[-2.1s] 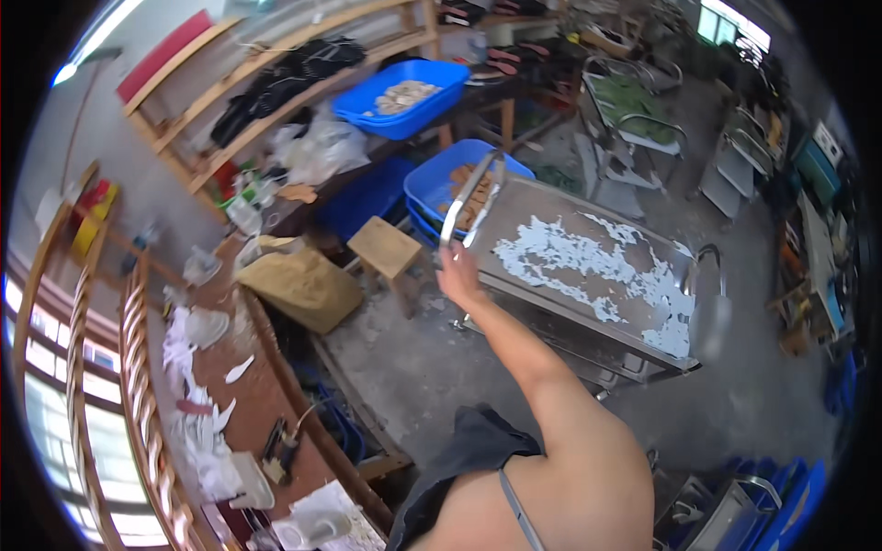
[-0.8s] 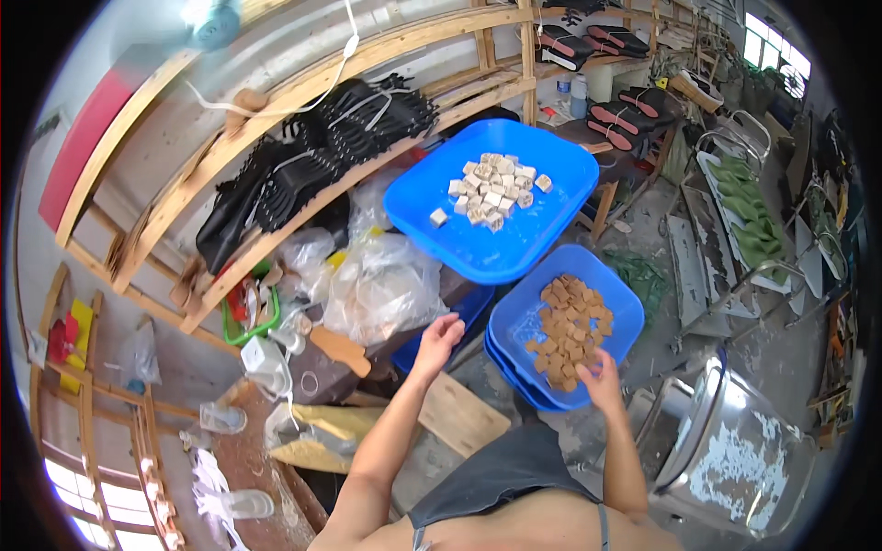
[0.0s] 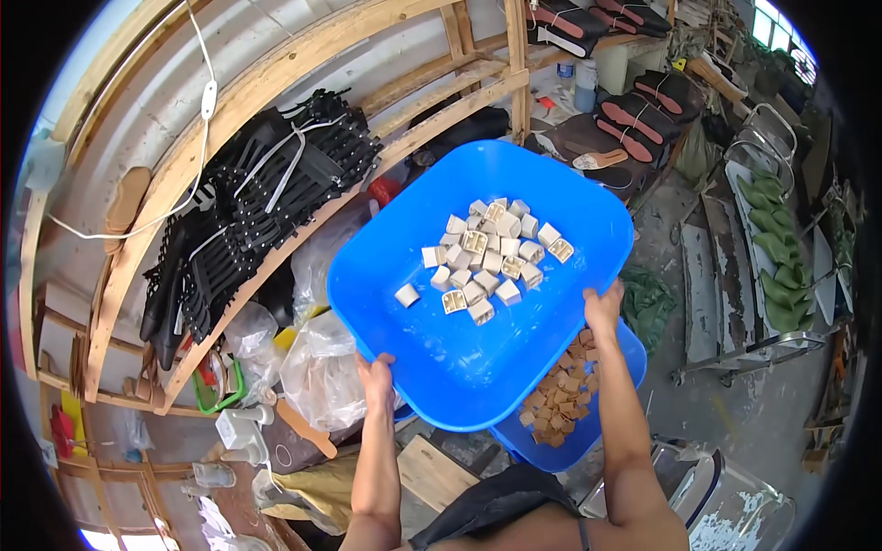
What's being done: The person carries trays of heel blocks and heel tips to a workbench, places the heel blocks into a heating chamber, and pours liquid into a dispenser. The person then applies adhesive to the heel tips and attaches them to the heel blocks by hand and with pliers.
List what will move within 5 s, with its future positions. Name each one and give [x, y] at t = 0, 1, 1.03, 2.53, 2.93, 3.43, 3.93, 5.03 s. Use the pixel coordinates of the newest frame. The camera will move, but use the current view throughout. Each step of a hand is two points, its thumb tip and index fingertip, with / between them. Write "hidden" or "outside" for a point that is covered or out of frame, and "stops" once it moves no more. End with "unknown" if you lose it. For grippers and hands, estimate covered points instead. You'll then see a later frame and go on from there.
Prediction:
blue tray of heel blocks: [480, 280] [461, 246] [461, 245] [689, 548] outside outside stops
left hand: [387, 358]/[373, 339] [352, 294]/[360, 293] [350, 293]/[358, 292] [668, 435]/[684, 422] [685, 429]/[702, 396] outside outside outside
right hand: [589, 290]/[604, 272] [573, 209]/[584, 191] [574, 201]/[584, 183] outside unknown

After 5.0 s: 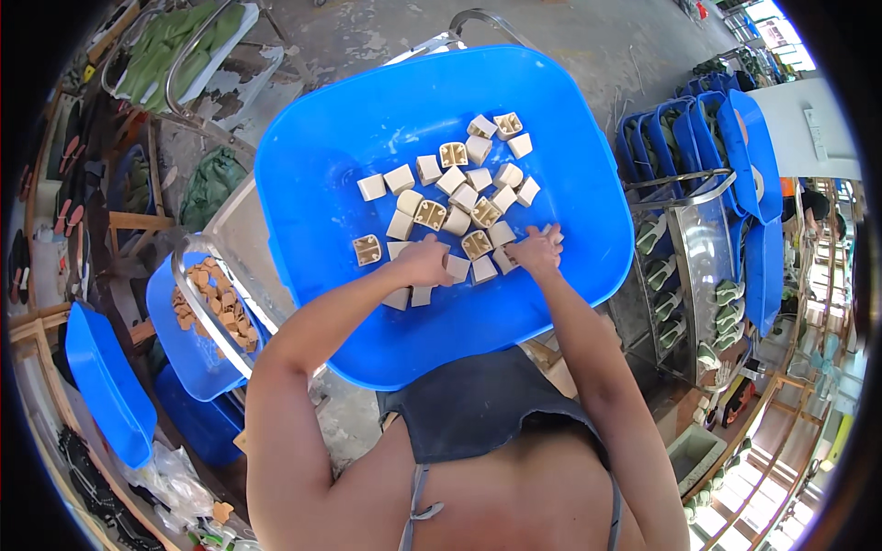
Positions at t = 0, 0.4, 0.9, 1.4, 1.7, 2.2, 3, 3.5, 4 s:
handful of cream heel blocks: [441, 264] [435, 247] [450, 273] [460, 280] [472, 285] [665, 445] [650, 477] [642, 469] [673, 478]
handful of cream heel blocks: hidden hidden hidden [505, 253] [503, 251] [603, 347] [634, 467] [622, 472] hidden
left hand: [445, 287]/[438, 270] [452, 246]/[453, 246] [468, 268]/[466, 278] [459, 263]/[471, 276] [462, 262]/[479, 281] [604, 346]/[607, 366] [647, 461]/[636, 469] [635, 466]/[628, 464] [654, 424]/[659, 414]
right hand: [507, 251]/[525, 235] [517, 253]/[540, 214] [484, 263]/[523, 227] [488, 250]/[513, 233] [492, 243]/[511, 224] [630, 321]/[626, 301] [649, 468]/[646, 463] [631, 474]/[625, 480] [616, 428]/[617, 425]

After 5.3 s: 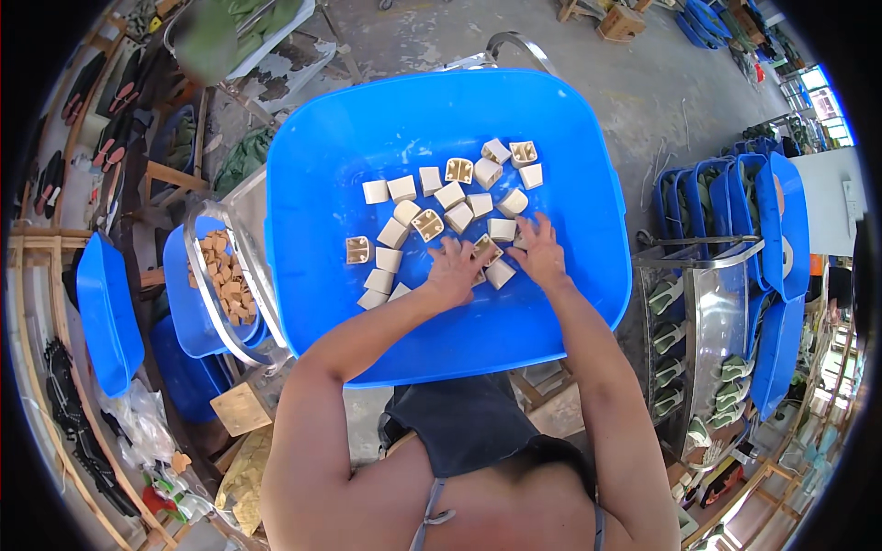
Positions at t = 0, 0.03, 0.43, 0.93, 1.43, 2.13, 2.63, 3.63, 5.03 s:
handful of cream heel blocks: [462, 262] [462, 262] [463, 268] [446, 246] [627, 413] [603, 521] hidden hidden hidden
handful of cream heel blocks: [513, 234] [511, 233] [506, 237] [588, 273] [642, 441] [587, 530] hidden hidden hidden
handful of cream heel blocks: hidden hidden hidden hidden hidden hidden hidden [431, 246] [570, 341]
handful of cream heel blocks: hidden hidden hidden hidden hidden hidden hidden [498, 202] [640, 397]
left hand: [469, 297]/[486, 242] [469, 296]/[488, 243] [466, 300]/[477, 253] [448, 258]/[447, 238] [625, 404]/[639, 398] [601, 524]/[603, 517] [610, 486]/[618, 469] [450, 273]/[413, 223] [563, 352]/[585, 327]
right hand: [509, 249]/[517, 213] [508, 251]/[515, 215] [498, 249]/[509, 221] [596, 258]/[583, 249] [659, 446]/[657, 416] [595, 532]/[588, 527] [597, 501]/[602, 505] [479, 233]/[498, 189] [631, 413]/[652, 365]

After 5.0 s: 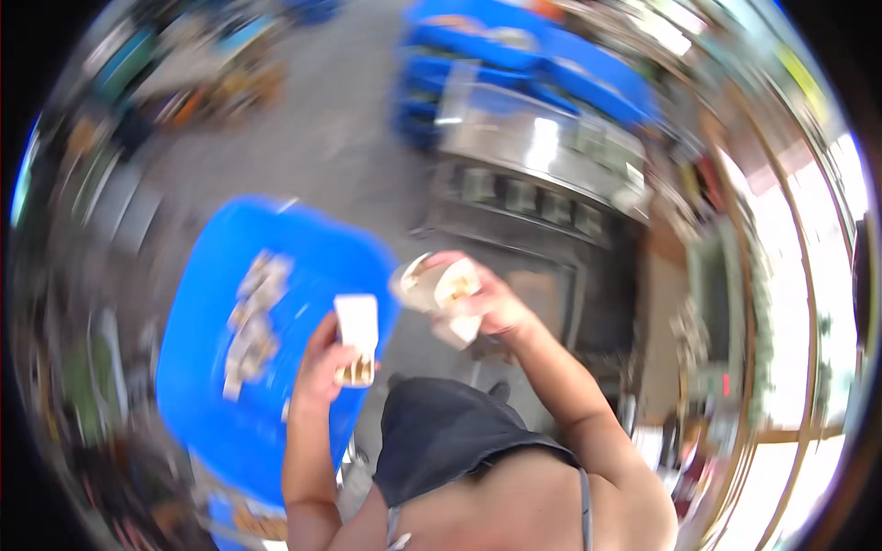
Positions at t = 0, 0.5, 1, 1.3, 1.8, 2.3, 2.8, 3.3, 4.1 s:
handful of cream heel blocks: [356, 339] [633, 331] [679, 314] hidden hidden hidden hidden hidden hidden
handful of cream heel blocks: [444, 293] [654, 345] [687, 333] hidden hidden hidden hidden hidden hidden
pair of cream heel blocks: hidden hidden hidden hidden [296, 428] [291, 412] [363, 385] [638, 348] hidden
left hand: [353, 352]/[361, 315] [635, 335]/[633, 326] [686, 330]/[682, 308] [641, 329]/[641, 316] [306, 416]/[272, 414] [317, 431]/[297, 386] [384, 415]/[365, 367] [667, 398]/[687, 368] [320, 449]/[283, 443]
right hand: [447, 312]/[423, 265] [648, 342]/[661, 338] [682, 336]/[696, 334] [628, 365]/[633, 359] [485, 363]/[484, 348] [471, 389]/[469, 372] [460, 386]/[449, 350] [638, 341]/[642, 337] [498, 384]/[489, 374]

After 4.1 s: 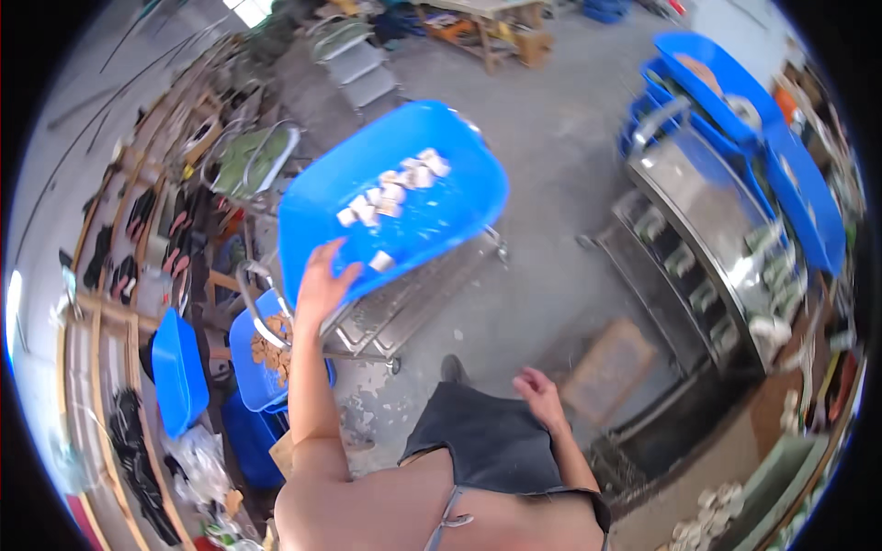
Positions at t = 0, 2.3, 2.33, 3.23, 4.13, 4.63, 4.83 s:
left hand: [347, 270]/[331, 247] [198, 359]/[198, 358] [205, 347]/[204, 344] [472, 385]/[474, 382] [490, 466]/[485, 465] [473, 474]/[479, 469] [463, 475]/[469, 470]
right hand: [524, 380]/[528, 370] [353, 423]/[366, 413] [360, 429]/[373, 418] [429, 519]/[423, 517] outside outside outside

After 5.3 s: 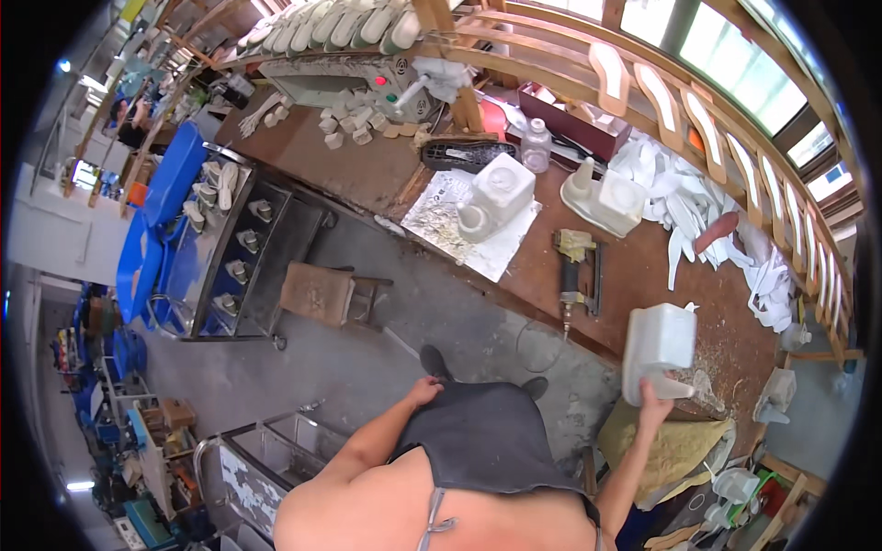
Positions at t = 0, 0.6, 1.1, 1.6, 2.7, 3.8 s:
white plastic glue dispenser: [659, 354] [362, 218] [351, 162] [367, 158] [384, 157] [379, 153]
few tan heel tips: [400, 131] [400, 131] [400, 131] [400, 131] [395, 138] [376, 144]
left hand: [442, 388]/[438, 382] [346, 336]/[348, 336] [342, 192]/[337, 182] [385, 138]/[388, 125] [422, 167]/[427, 155] [404, 154]/[399, 140]
right hand: [645, 381]/[663, 371] [407, 285]/[427, 255] [384, 212]/[400, 189] [385, 214]/[406, 197] [388, 218]/[415, 199] [386, 201]/[410, 181]

